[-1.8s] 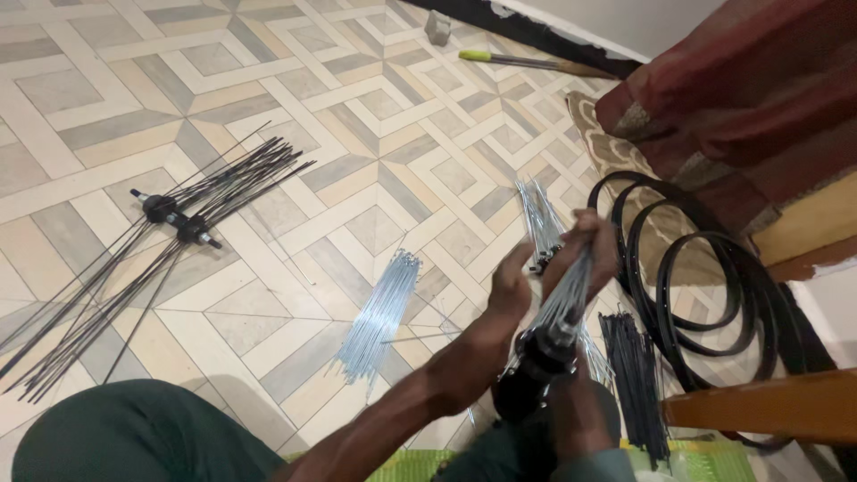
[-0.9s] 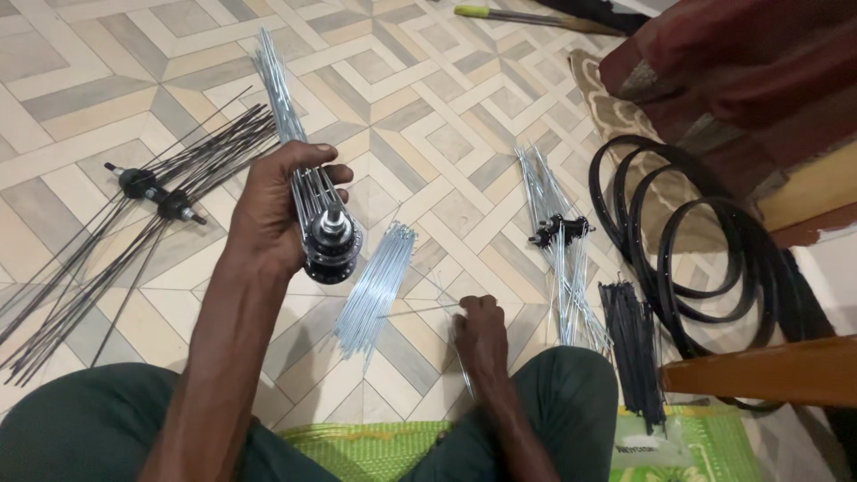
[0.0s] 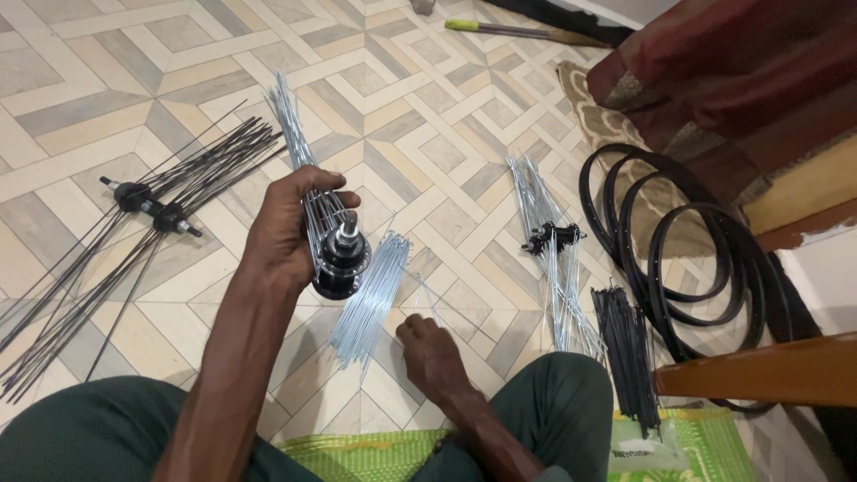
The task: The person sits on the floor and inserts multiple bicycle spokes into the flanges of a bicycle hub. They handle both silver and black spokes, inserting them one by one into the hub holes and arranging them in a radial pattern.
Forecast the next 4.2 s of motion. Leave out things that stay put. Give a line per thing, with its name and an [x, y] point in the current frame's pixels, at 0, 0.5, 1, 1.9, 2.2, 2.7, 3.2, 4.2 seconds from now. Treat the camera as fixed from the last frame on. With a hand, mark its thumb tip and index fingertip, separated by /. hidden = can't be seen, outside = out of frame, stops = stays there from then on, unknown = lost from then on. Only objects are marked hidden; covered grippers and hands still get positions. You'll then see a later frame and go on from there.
black hub with silver spokes: [339, 250] [345, 243] [334, 228] [353, 245] [356, 248] [360, 241] [363, 237] [371, 238]
small bunch of silver spokes: [431, 308] [428, 292] [476, 295] [514, 236] [507, 240] [513, 241] [468, 243] [505, 239]
left hand: [332, 176]/[336, 180] [317, 173]/[325, 177] [294, 157]/[303, 169] [321, 151]/[330, 174] [325, 153]/[334, 176] [319, 152]/[324, 168] [301, 146]/[318, 168] [308, 151]/[322, 174]
right hand: [410, 341]/[407, 330] [432, 318]/[439, 302] [481, 271]/[478, 273] [476, 244]/[480, 222] [468, 247]/[471, 229] [474, 245]/[476, 227] [453, 263]/[452, 262] [466, 243]/[463, 222]

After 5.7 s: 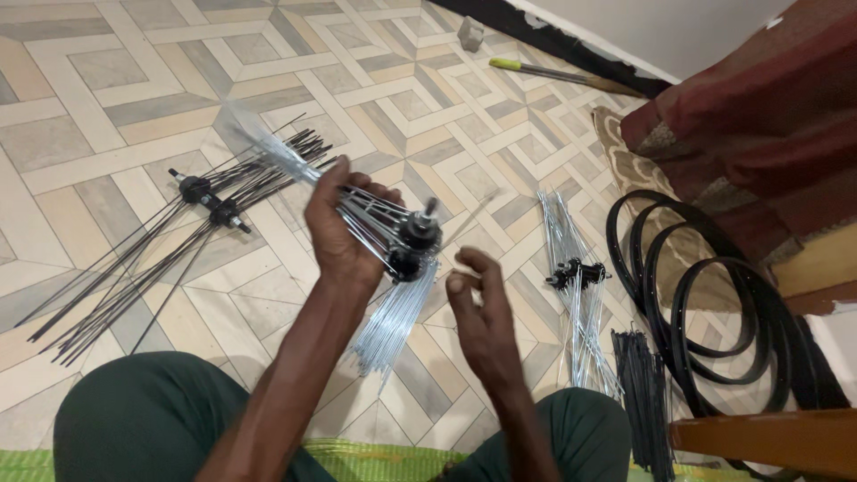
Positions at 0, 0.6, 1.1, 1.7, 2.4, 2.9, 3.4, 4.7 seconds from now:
black hub with silver spokes: [404, 237] [377, 229] [386, 232] [398, 258] [408, 271] [413, 275] [414, 271] [419, 262]
small bunch of silver spokes: hidden hidden [454, 319] [508, 318] [609, 243] [611, 244] [605, 246] [609, 239]
pile of loose silver spokes: [395, 319] [408, 313] [427, 341] stops
left hand: [340, 162]/[356, 184] [311, 142]/[324, 158] [334, 146]/[341, 163] [372, 159]/[378, 181] [400, 167]/[404, 191] [405, 175]/[409, 198] [401, 173]/[404, 195] [393, 178]/[399, 194]
right hand: [449, 285]/[461, 260] [398, 312]/[424, 286] [448, 317]/[447, 320] [495, 311]/[490, 293] [571, 242]/[578, 216] [570, 241]/[574, 219] [574, 248]/[563, 231] [565, 251]/[559, 224]

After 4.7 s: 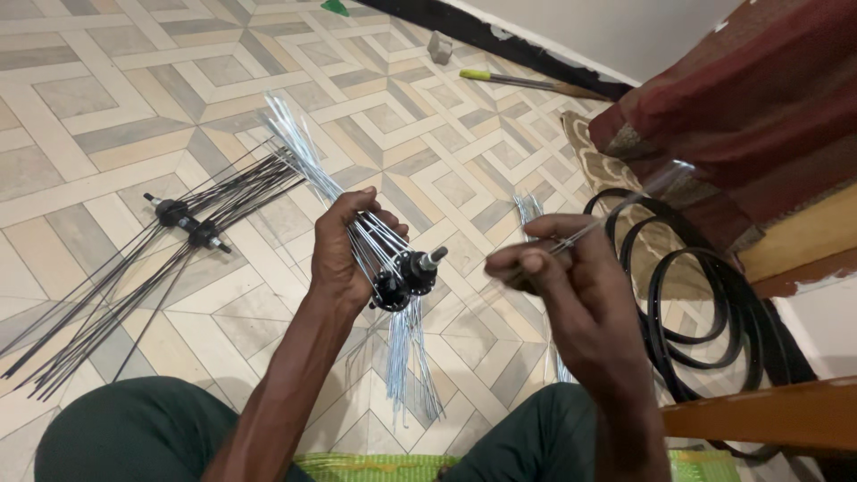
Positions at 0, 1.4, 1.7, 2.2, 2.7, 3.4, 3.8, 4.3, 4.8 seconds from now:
black hub with silver spokes: [398, 272] [404, 276] [405, 270] [343, 264] [363, 277] [308, 221] [294, 217] [295, 218] [299, 222]
small bunch of silver spokes: [573, 238] [495, 247] hidden hidden hidden hidden hidden hidden hidden
left hand: [366, 191]/[373, 206] [376, 196]/[382, 211] [370, 190]/[374, 200] [324, 165]/[321, 172] [225, 136]/[240, 160] [243, 161]/[237, 166] [215, 159]/[211, 168] [217, 156]/[214, 166] [225, 165]/[219, 172]
right hand: [533, 252]/[526, 226] [445, 301]/[464, 248] [408, 343]/[462, 246] [386, 384]/[373, 376] [463, 366]/[474, 330] [447, 317]/[473, 294] [395, 356]/[403, 347] [428, 354]/[430, 340] [400, 355]/[413, 340]

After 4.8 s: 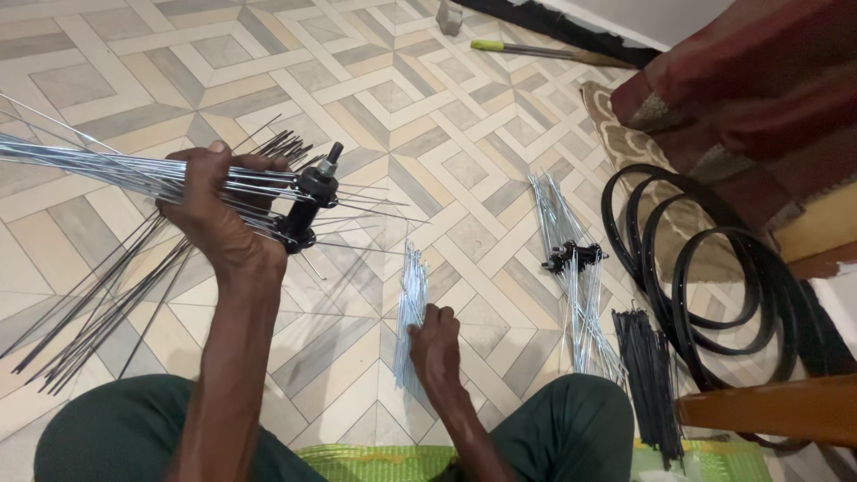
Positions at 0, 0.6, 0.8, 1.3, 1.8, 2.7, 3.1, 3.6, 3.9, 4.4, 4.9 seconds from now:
black hub with silver spokes: [300, 208] [297, 206] [303, 206] [317, 214] [341, 221] [363, 236] [364, 239] [365, 242] [366, 242] [371, 239] [375, 246]
bunch of silver spokes: [420, 319] [469, 330] [463, 332] [486, 346] [442, 365] [530, 248] [520, 252] [488, 285] [538, 257] [522, 265] [598, 252]
left hand: [218, 149]/[213, 156] [208, 152]/[210, 154] [220, 149]/[219, 148] [230, 160]/[237, 155] [249, 165]/[273, 166] [292, 168]/[313, 170] [297, 172]/[315, 172] [301, 171]/[317, 175] [301, 173]/[319, 176] [303, 176]/[317, 175] [311, 175]/[326, 175]
right hand: [415, 339]/[428, 324] [466, 320]/[464, 319] [457, 321]/[460, 311] [472, 348]/[471, 334] [428, 358]/[429, 338] [508, 243]/[513, 229] [492, 249]/[498, 236] [469, 280]/[463, 272] [518, 243]/[533, 219] [498, 253]/[507, 236] [583, 227]/[590, 219]

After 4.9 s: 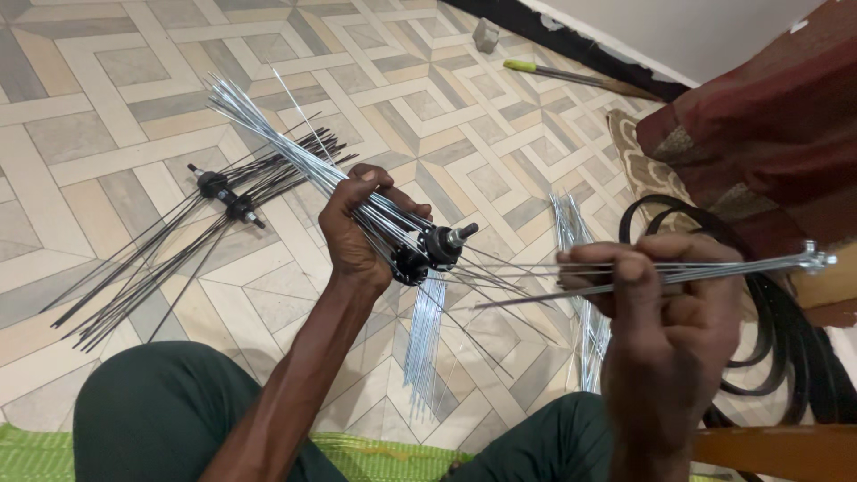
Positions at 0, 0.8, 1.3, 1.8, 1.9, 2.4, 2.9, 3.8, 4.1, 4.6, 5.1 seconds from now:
black hub with silver spokes: [419, 249] [420, 254] [421, 256] [422, 266] [421, 266] [421, 271] [429, 279] [424, 271] [423, 269] [423, 272] [428, 274]
bunch of silver spokes: [649, 274] [633, 278] [622, 275] [528, 297] [562, 325] [661, 253] [568, 261] [572, 273] [547, 280] [617, 270] [625, 265]
left hand: [369, 176]/[382, 178] [375, 179]/[388, 179] [381, 180]/[392, 179] [396, 185]/[409, 183] [396, 180]/[413, 187] [400, 174]/[421, 190] [413, 181]/[432, 199] [401, 179]/[424, 197] [398, 178]/[420, 193] [401, 181]/[422, 192] [406, 184]/[427, 196]
right hand: [637, 250]/[644, 244] [628, 256]/[640, 244] [614, 254]/[624, 241] [509, 306]/[501, 293] [532, 313]/[521, 306] [664, 237]/[675, 215] [565, 261]/[557, 241] [557, 266]/[558, 252] [536, 281]/[530, 271] [625, 246]/[621, 231] [631, 240]/[625, 234]

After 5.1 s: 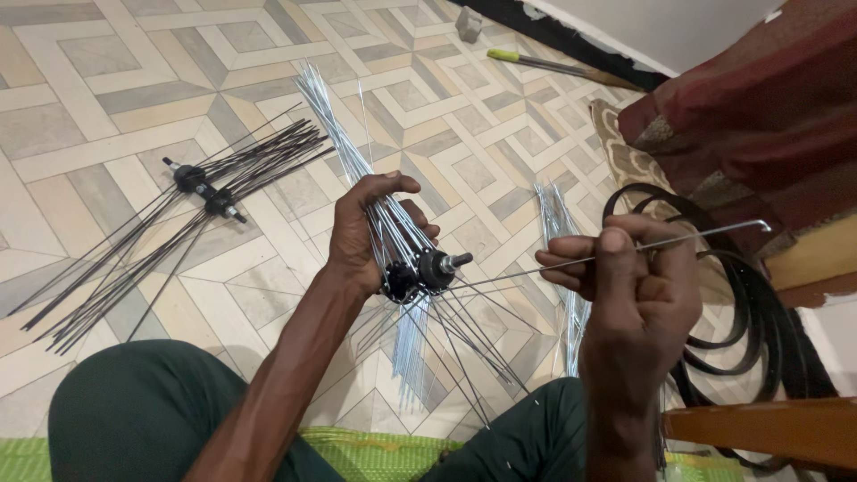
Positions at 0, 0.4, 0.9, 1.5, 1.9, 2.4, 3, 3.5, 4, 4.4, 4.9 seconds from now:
black hub with silver spokes: [414, 268] [414, 267] [421, 271] [385, 254] [367, 244] [369, 239] [387, 250] [391, 250] [397, 255] [400, 260] [406, 267]
bunch of silver spokes: [609, 254] [620, 258] [560, 249] hidden hidden hidden hidden hidden hidden hidden hidden
single silver spoke: hidden hidden hidden hidden [450, 351] [611, 282] [530, 272] [496, 276] [498, 294] hidden hidden
left hand: [389, 177]/[411, 188] [392, 175]/[414, 189] [404, 184]/[422, 194] [356, 166]/[381, 152] [331, 155]/[351, 145] [320, 145]/[329, 141] [349, 159]/[365, 165] [354, 159]/[365, 162] [362, 163]/[379, 166] [372, 168]/[391, 172] [381, 171]/[399, 175]
right hand: [615, 230]/[610, 223] [628, 231]/[620, 230] [515, 263]/[517, 227] [446, 333]/[475, 330] [456, 351]/[468, 333] [600, 285]/[600, 282] [514, 270]/[525, 260] [447, 285]/[468, 248] [501, 336]/[582, 273] [431, 356]/[490, 296] [418, 325]/[436, 305]

